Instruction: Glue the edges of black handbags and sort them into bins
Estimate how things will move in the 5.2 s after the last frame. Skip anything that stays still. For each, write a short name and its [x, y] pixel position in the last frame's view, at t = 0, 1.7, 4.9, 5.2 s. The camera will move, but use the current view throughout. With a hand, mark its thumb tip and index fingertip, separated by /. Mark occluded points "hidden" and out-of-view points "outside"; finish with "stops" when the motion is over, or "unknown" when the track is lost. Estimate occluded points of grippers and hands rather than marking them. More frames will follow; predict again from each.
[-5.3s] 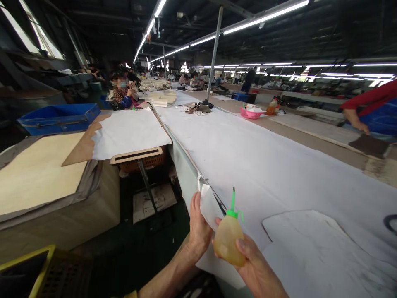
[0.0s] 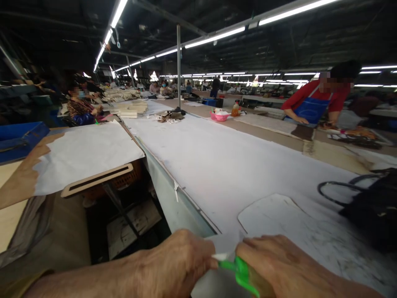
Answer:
white folded fabric piece: [218, 269] hidden [197, 221] [203, 227]
glue bottle with green nozzle: [253, 280] [230, 242] hidden [246, 261]
right hand: [268, 287]/[249, 278] [226, 243]/[225, 241] unknown

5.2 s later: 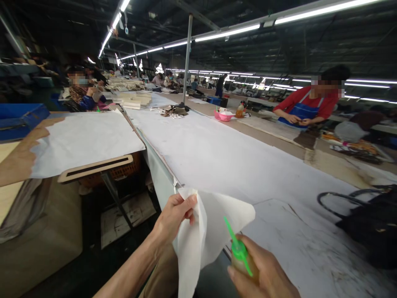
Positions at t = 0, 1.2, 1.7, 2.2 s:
white folded fabric piece: [203, 228] [192, 210] [195, 216] [200, 226]
glue bottle with green nozzle: [244, 265] [248, 245] [245, 207] [254, 212]
left hand: [199, 195]/[195, 211] [193, 184]/[191, 191] [196, 196]/[194, 200] unknown
right hand: [235, 257]/[233, 244] [237, 236]/[242, 233] [249, 214]/[258, 207] [228, 215]/[226, 200]

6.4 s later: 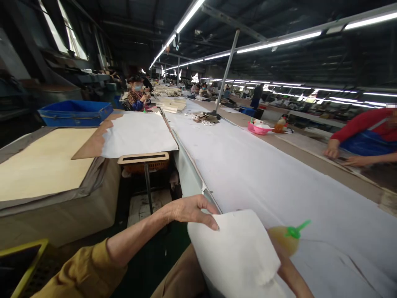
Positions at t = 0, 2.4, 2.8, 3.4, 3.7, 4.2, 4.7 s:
white folded fabric piece: [239, 252] [143, 152] [142, 151] [132, 151] [139, 144] [133, 147] [135, 135]
left hand: [217, 230]/[221, 224] [143, 150]/[140, 150] [144, 149]/[142, 153] [119, 136]/[123, 142] [122, 136]/[126, 143] [109, 137]/[112, 137] [119, 143]/[111, 133]
right hand: [236, 228]/[233, 220] [152, 145]/[151, 150] [152, 141]/[151, 144] [143, 141]/[142, 144] [156, 135]/[155, 137] [145, 138]/[144, 138] [151, 133]/[152, 133]

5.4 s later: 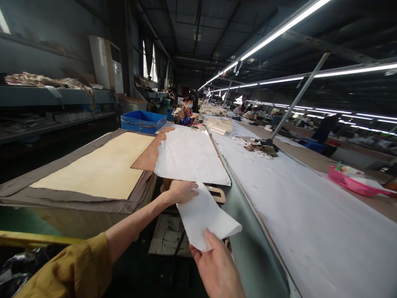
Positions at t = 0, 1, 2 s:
white folded fabric piece: [205, 215] hidden [194, 201]

